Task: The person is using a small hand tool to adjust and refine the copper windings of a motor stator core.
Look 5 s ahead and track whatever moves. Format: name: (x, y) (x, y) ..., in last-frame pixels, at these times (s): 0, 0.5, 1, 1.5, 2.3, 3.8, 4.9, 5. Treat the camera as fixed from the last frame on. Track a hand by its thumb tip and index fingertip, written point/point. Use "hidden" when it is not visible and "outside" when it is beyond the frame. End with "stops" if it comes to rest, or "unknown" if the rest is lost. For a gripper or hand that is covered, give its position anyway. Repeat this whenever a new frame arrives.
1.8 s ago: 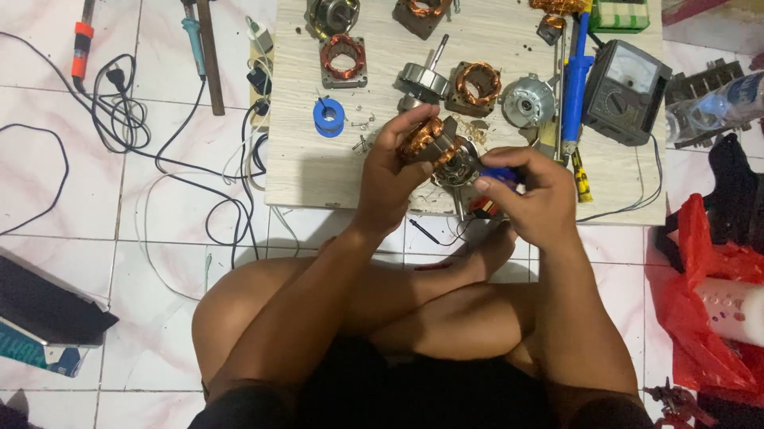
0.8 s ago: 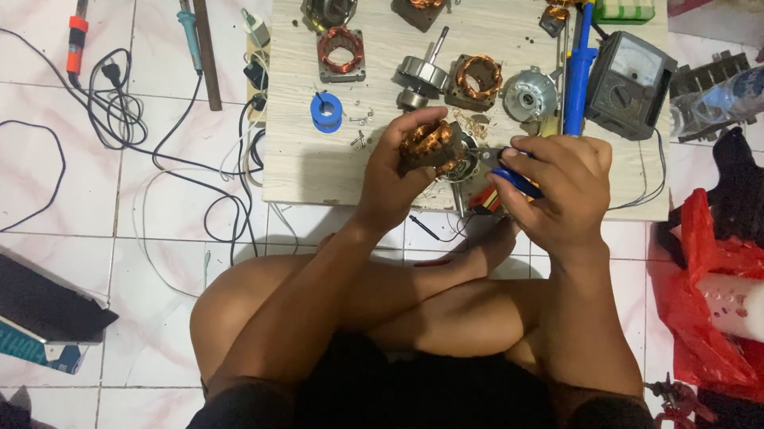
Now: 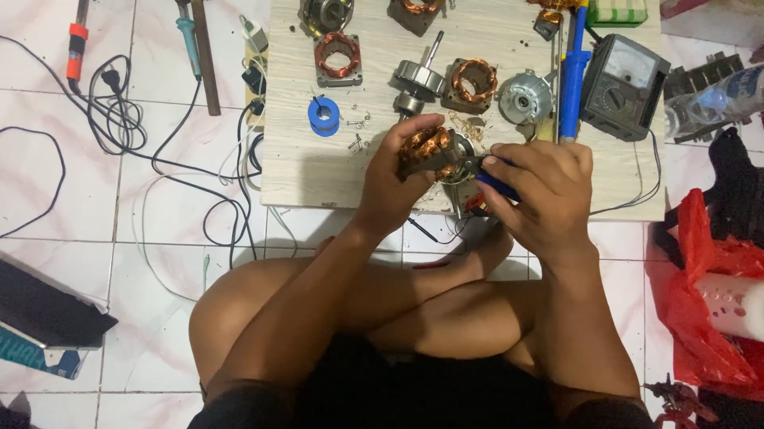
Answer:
blue-handled cutting pliers: (492, 176) (496, 173) (494, 176) (494, 176) (490, 165) (498, 184) (504, 158) (504, 157)
right hand: (475, 176)/(482, 162) (480, 174)/(488, 159) (479, 176)/(485, 162) (479, 176)/(485, 163) (476, 171)/(487, 157) (479, 182)/(492, 160) (503, 164)/(506, 156) (500, 163)/(507, 151)

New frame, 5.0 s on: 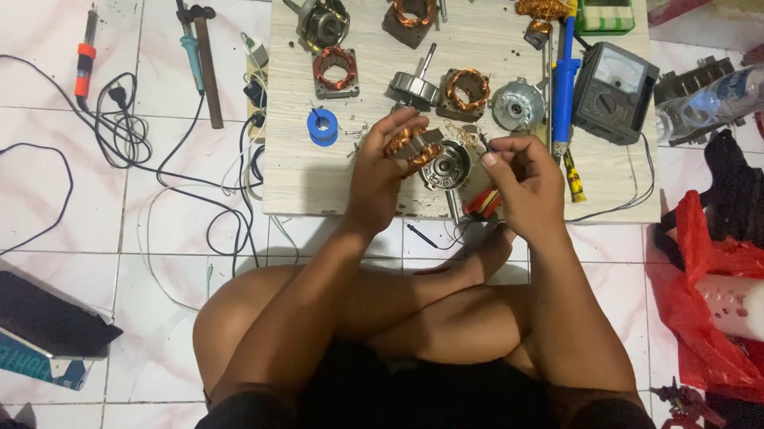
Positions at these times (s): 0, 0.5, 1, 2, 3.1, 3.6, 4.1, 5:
copper-wound motor stator: (414, 148) (414, 137) (374, 112) hidden (448, 282) (408, 200) (422, 208) (484, 229)
blue-handled cutting pliers: (491, 151) (517, 150) (492, 168) hidden (494, 333) (530, 275) (493, 282) (552, 255)
left hand: (409, 164)/(412, 108) (396, 131)/(404, 98) (342, 98)/(366, 79) (331, 382)/(350, 379) (418, 284)/(453, 233) (383, 192)/(404, 176) (407, 196)/(423, 174) (470, 253)/(468, 182)
right hand: (487, 156)/(493, 146) (493, 159)/(509, 137) (472, 184)/(488, 156) (394, 374)/(399, 359) (473, 333)/(493, 319) (509, 278)/(526, 258) (480, 287)/(487, 263) (494, 275)/(542, 239)

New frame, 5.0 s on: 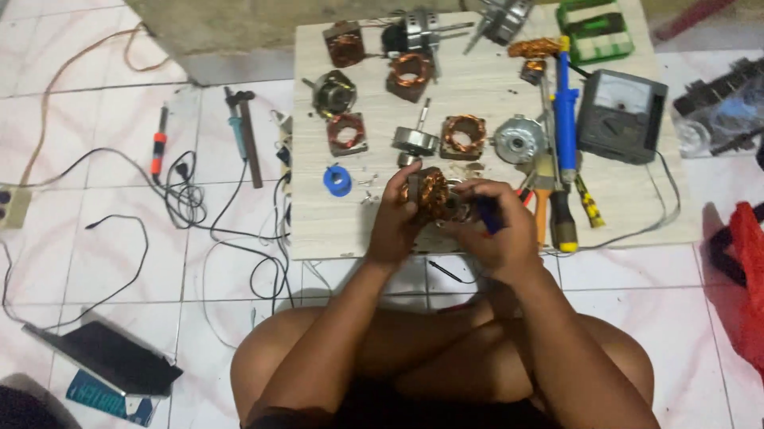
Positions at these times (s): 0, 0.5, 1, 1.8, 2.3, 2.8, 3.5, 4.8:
copper-wound motor stator: (427, 193) (420, 189) (414, 182) stops
blue-handled cutting pliers: (480, 207) (471, 196) (490, 194) (456, 205) (458, 205) stops
left hand: (414, 206)/(416, 163) (426, 205)/(414, 167) (411, 188)/(405, 159) (423, 182)/(410, 161) (425, 182)/(411, 161) stops
right hand: (438, 229)/(471, 196) (443, 203)/(459, 191) (495, 199)/(487, 190) (442, 205)/(453, 179) (445, 209)/(454, 187) stops

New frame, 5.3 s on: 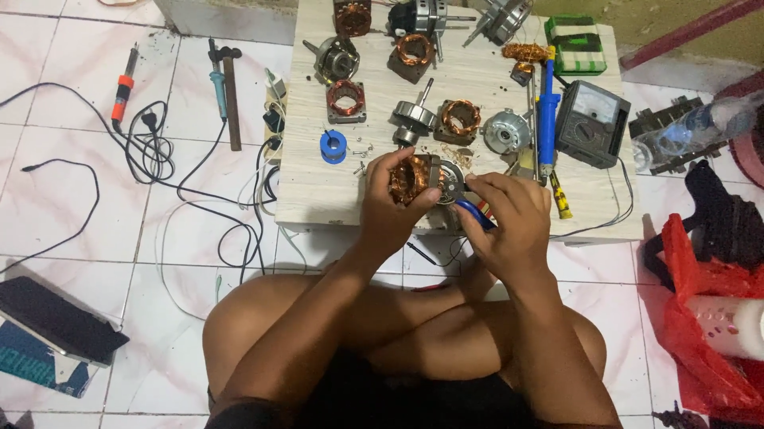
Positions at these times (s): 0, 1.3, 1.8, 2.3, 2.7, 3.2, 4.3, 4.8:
copper-wound motor stator: (417, 180) (413, 178) (424, 188) (428, 193) (430, 188) (420, 181) (431, 190) (416, 179)
blue-handled cutting pliers: (472, 207) (471, 207) (466, 215) (468, 214) (471, 213) (467, 217) (530, 175) (472, 213)
left hand: (441, 191)/(412, 148) (422, 195)/(412, 150) (418, 188)/(427, 149) (426, 188)/(442, 157) (422, 184)/(437, 152) (421, 189)/(424, 147) (442, 205)/(434, 168) (428, 195)/(413, 153)
right hand: (454, 203)/(466, 178) (455, 207)/(465, 182) (452, 211)/(459, 186) (445, 213)/(456, 189) (450, 210)/(459, 189) (449, 209)/(460, 187) (516, 175)/(529, 162) (448, 212)/(460, 186)

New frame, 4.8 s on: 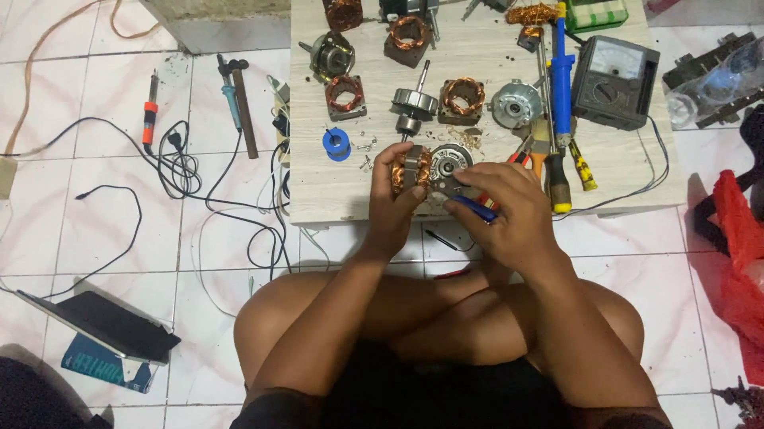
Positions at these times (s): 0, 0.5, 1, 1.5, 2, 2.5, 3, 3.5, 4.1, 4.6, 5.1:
copper-wound motor stator: (412, 172) (410, 169) (420, 172) (416, 174) (416, 169) (410, 176) (414, 179) (411, 180) (418, 187) (419, 192) (425, 199)
blue-handled cutting pliers: (470, 200) (468, 199) (472, 193) (469, 193) (476, 182) (468, 199) (468, 201) (482, 186) (468, 200) (470, 202) (475, 201)
left hand: (424, 187)/(409, 146) (430, 190)/(409, 145) (432, 185)/(418, 141) (434, 186)/(414, 133) (435, 191)/(415, 132) (432, 200)/(405, 137) (439, 201)/(411, 140) (418, 199)/(414, 142) (394, 179)/(426, 147) (408, 190)/(425, 150) (410, 191)/(439, 161)
right hand: (446, 202)/(454, 174) (448, 202)/(455, 178) (453, 205)/(457, 178) (453, 197)/(460, 173) (466, 193)/(468, 171) (451, 199)/(459, 174) (454, 200)/(457, 177) (464, 189)/(475, 167) (447, 198)/(458, 172) (451, 204)/(457, 178) (453, 212)/(457, 188)

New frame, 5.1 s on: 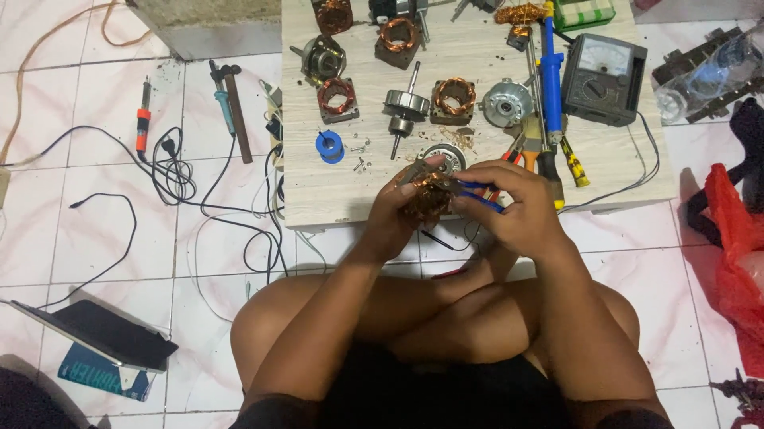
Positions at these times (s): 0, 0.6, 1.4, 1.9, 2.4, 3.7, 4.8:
copper-wound motor stator: (425, 192) (421, 186) stops
blue-handled cutting pliers: (475, 192) (475, 194) (478, 195) (476, 194) (454, 192) (474, 189) (474, 187)
left hand: (410, 184)/(438, 153) (408, 189)/(427, 147) (412, 193)/(430, 152) (422, 195)/(428, 151) (416, 191)/(422, 142) (409, 179)/(420, 140) (406, 178)/(424, 144)
right hand: (453, 204)/(456, 179) (456, 199)/(459, 174) (458, 205)/(459, 184) (459, 206)/(456, 188) (456, 196)/(449, 189) (455, 188)/(466, 163) (454, 190)/(462, 170)

